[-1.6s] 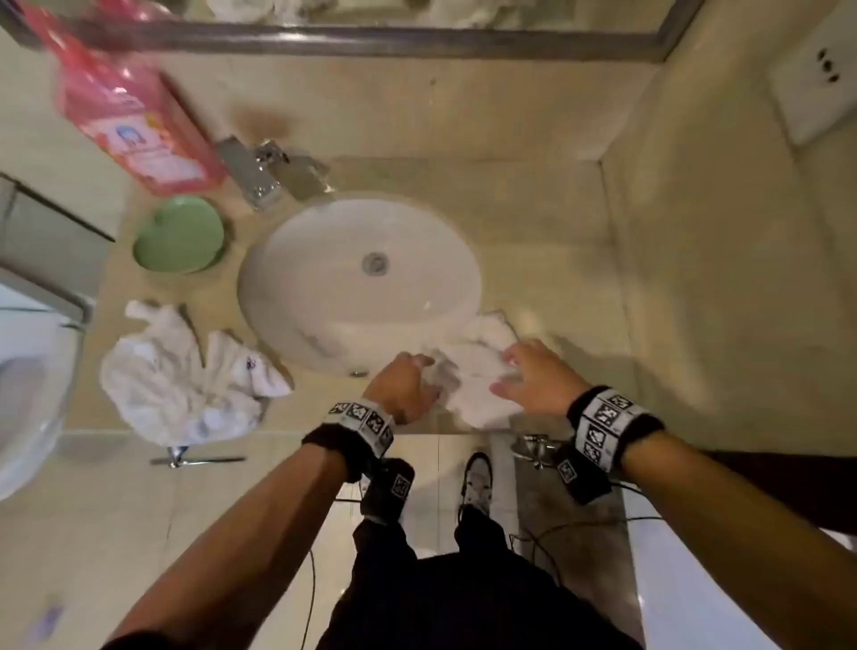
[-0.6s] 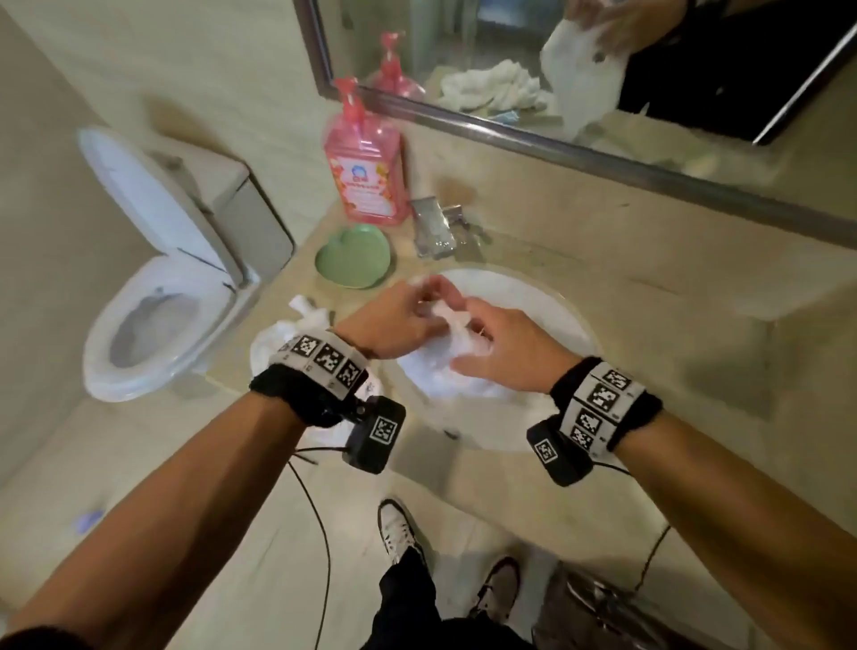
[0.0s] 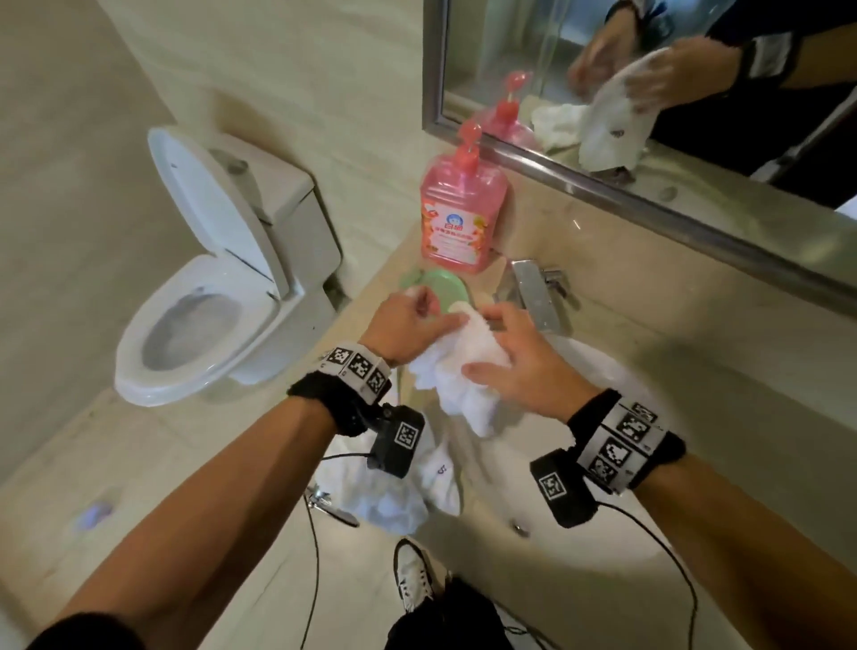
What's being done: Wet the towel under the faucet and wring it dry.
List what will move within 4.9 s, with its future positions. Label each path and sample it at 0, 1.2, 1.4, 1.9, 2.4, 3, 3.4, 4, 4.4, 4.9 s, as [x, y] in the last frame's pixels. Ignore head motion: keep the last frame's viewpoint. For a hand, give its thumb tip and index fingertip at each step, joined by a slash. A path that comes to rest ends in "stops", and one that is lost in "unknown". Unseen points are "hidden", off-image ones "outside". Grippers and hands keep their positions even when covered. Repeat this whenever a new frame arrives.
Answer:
white towel with red flower emblem: [462, 365] [434, 345] [439, 347] [497, 371] [561, 408] [562, 402] [576, 393] [545, 360] [551, 353] [551, 299]
left hand: [458, 315]/[441, 314] [431, 332]/[431, 361] [427, 334]/[436, 355] [487, 388]/[475, 294] [527, 350]/[528, 361] [557, 319]/[569, 347] [599, 329]/[598, 347] [536, 291]/[542, 323] [560, 260]/[576, 283] [502, 272]/[470, 274]
right hand: [463, 367]/[466, 342] [433, 300]/[439, 298] [443, 297]/[447, 299] [512, 343]/[502, 351] [591, 374]/[612, 391] [573, 308]/[562, 351] [588, 309]/[596, 346] [570, 324]/[564, 333] [558, 245]/[544, 287] [589, 269]/[618, 257]

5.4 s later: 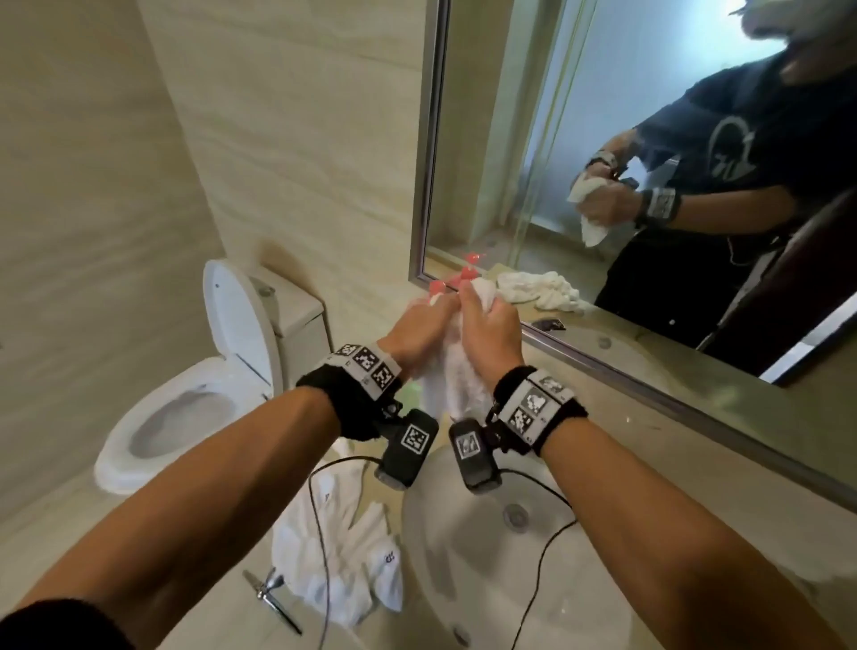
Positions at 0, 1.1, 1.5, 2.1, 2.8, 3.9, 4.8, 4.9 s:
white towel with red flower emblem: [454, 362] [432, 342] [444, 355] [410, 379] [428, 404] [428, 359] [428, 399] [411, 402]
left hand: [455, 284]/[469, 318] [430, 281]/[438, 331] [460, 299]/[465, 337] [420, 366]/[413, 358] [436, 287]/[459, 324] [413, 272]/[428, 317] [436, 380]/[416, 367] [390, 386]/[378, 370]
right hand: [464, 278]/[453, 299] [437, 304]/[436, 309] [456, 288]/[453, 314] [446, 374]/[448, 333] [436, 292]/[424, 307] [458, 313]/[458, 319] [429, 309]/[449, 332] [422, 375]/[436, 342]

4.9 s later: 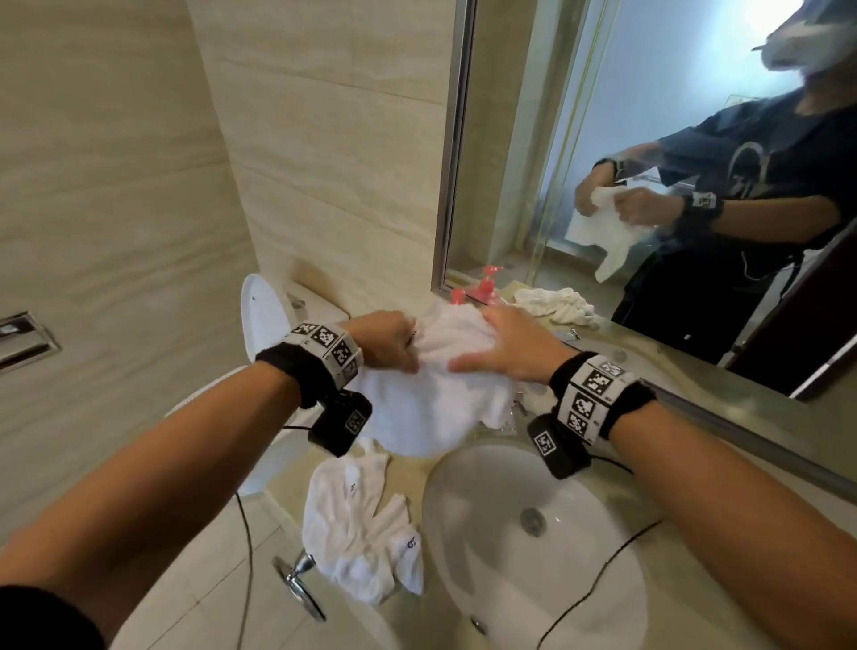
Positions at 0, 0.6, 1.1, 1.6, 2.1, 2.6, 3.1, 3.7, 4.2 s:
white towel with red flower emblem: [435, 382] [456, 352] [455, 367] [451, 355] [467, 366] [460, 359] [465, 336] [471, 401] [507, 477]
left hand: [417, 369]/[406, 355] [460, 296]/[472, 329] [432, 382]/[436, 362] [445, 310]/[439, 335] [481, 320]/[487, 333] [429, 346]/[418, 360] [468, 311]/[479, 328] [464, 406]/[462, 398] [495, 461]/[491, 465]
right hand: [446, 355]/[457, 331] [464, 292]/[458, 302] [453, 330]/[458, 316] [472, 331]/[475, 322] [477, 302]/[467, 325] [484, 380]/[494, 379] [470, 305]/[466, 326] [481, 401]/[488, 403] [534, 448]/[521, 435]

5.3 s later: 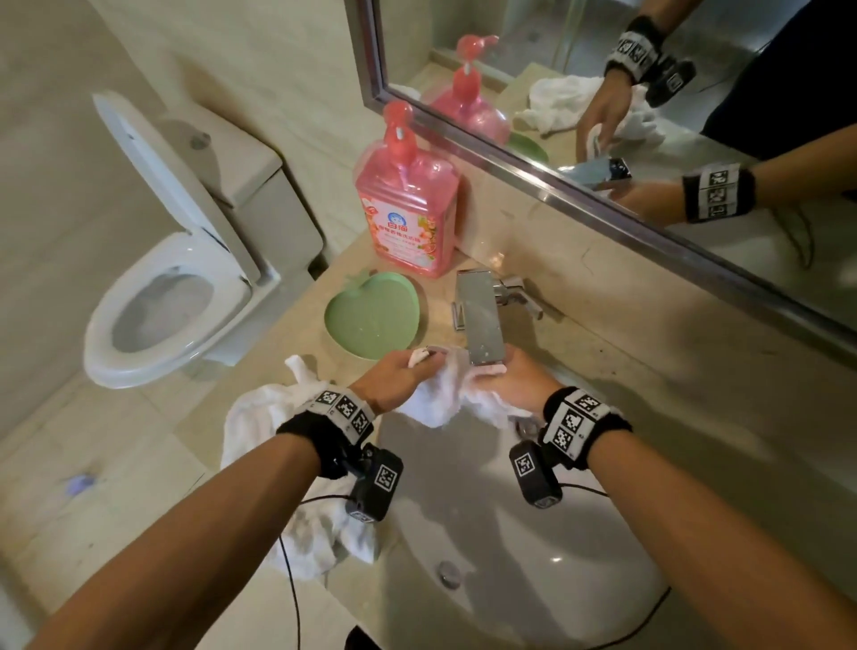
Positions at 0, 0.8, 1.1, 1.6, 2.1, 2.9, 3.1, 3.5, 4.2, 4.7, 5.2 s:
white towel with red flower emblem: [451, 391] [479, 402] [473, 398] [496, 405] [457, 404] [473, 393] [471, 393] [475, 394] [489, 385] [486, 405] [490, 394]
left hand: [442, 357]/[447, 362] [492, 362]/[491, 359] [464, 364]/[456, 378] [498, 359]/[490, 351] [447, 357]/[438, 368] [456, 364]/[456, 371] [442, 370]/[440, 365] [464, 365]/[465, 364] [453, 366]/[457, 357] [486, 368]/[482, 350] [480, 366]/[486, 356]
right hand: [469, 377]/[467, 359] [478, 382]/[476, 374] [487, 356]/[478, 365] [496, 367]/[496, 384] [439, 374]/[448, 373] [480, 362]/[475, 367] [470, 359]/[465, 356] [473, 364]/[473, 373] [494, 352]/[500, 345] [477, 387]/[472, 370] [488, 388]/[497, 359]

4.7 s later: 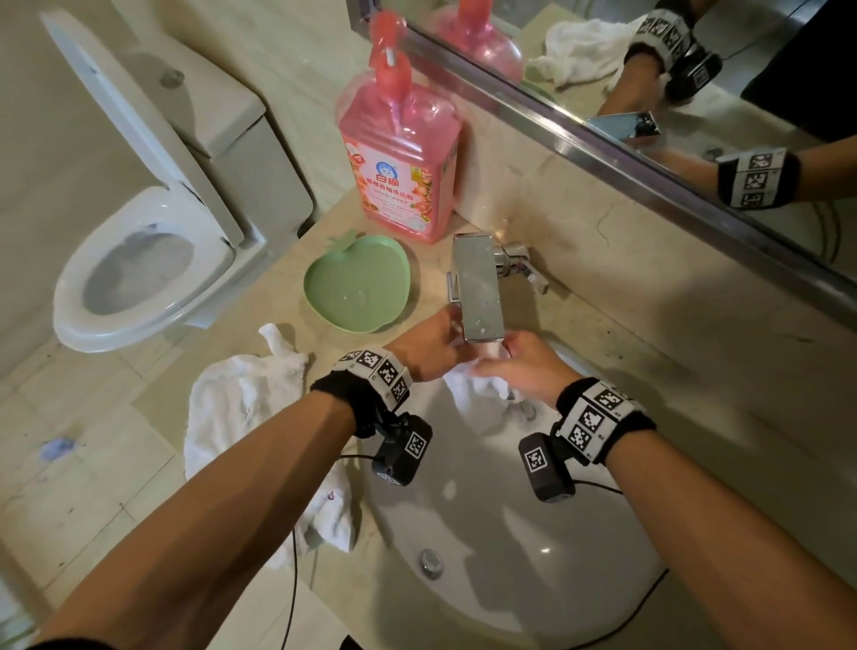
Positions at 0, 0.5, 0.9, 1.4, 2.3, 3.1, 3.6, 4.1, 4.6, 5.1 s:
white towel with red flower emblem: [479, 386] [485, 374] [485, 375] [449, 369] [495, 368] [442, 365] [488, 365] [469, 371] [476, 382] [484, 383]
left hand: [482, 346]/[478, 325] [475, 343]/[483, 333] [474, 339]/[481, 333] [439, 328]/[434, 339] [491, 340]/[491, 336] [451, 322]/[453, 328] [483, 344]/[490, 327] [447, 350]/[457, 340] [475, 338]/[471, 336] [478, 345]/[470, 347]
right hand: [471, 366]/[466, 347] [483, 368]/[495, 336] [496, 338]/[489, 331] [470, 351]/[461, 340] [487, 363]/[504, 342] [450, 366]/[454, 348] [506, 323]/[492, 318] [472, 340]/[464, 342] [464, 353]/[456, 346] [481, 374]/[492, 350]

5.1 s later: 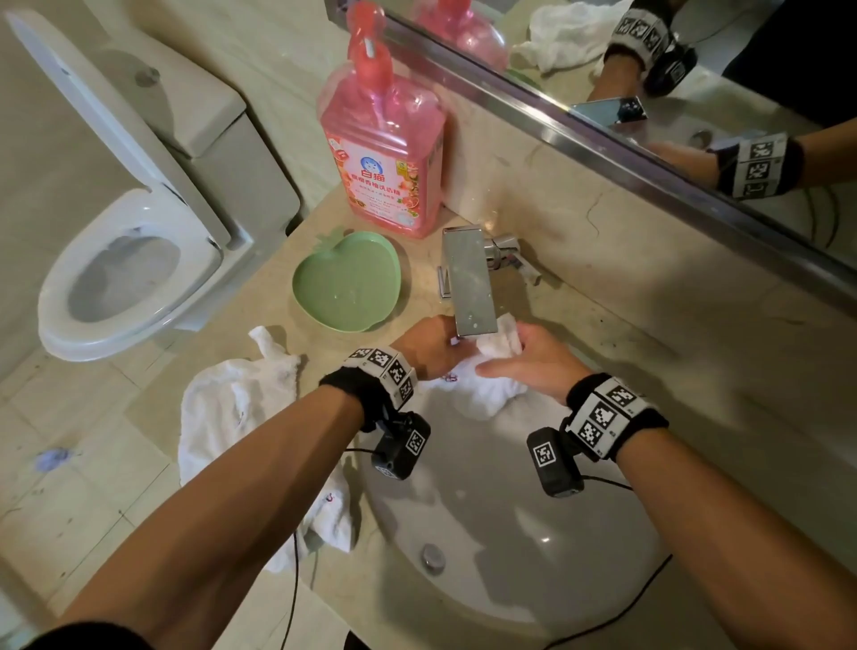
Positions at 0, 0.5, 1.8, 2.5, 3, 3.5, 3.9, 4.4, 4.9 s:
white towel with red flower emblem: [479, 378] [495, 353] [479, 365] [470, 387] [462, 373] [477, 381] [490, 389] [482, 376] [446, 372]
left hand: [471, 340]/[464, 342] [466, 335]/[478, 334] [461, 341]/[461, 355] [483, 376]/[481, 385] [433, 355]/[423, 348] [449, 384]/[447, 365] [456, 392]/[447, 378] [428, 362]/[452, 347] [403, 358]/[390, 343]
right hand: [476, 368]/[485, 344] [495, 303]/[492, 317] [486, 341]/[492, 327] [483, 380]/[465, 347] [516, 337]/[485, 336] [525, 359]/[506, 360] [529, 358]/[511, 361] [519, 345]/[509, 332] [477, 322]/[466, 320]

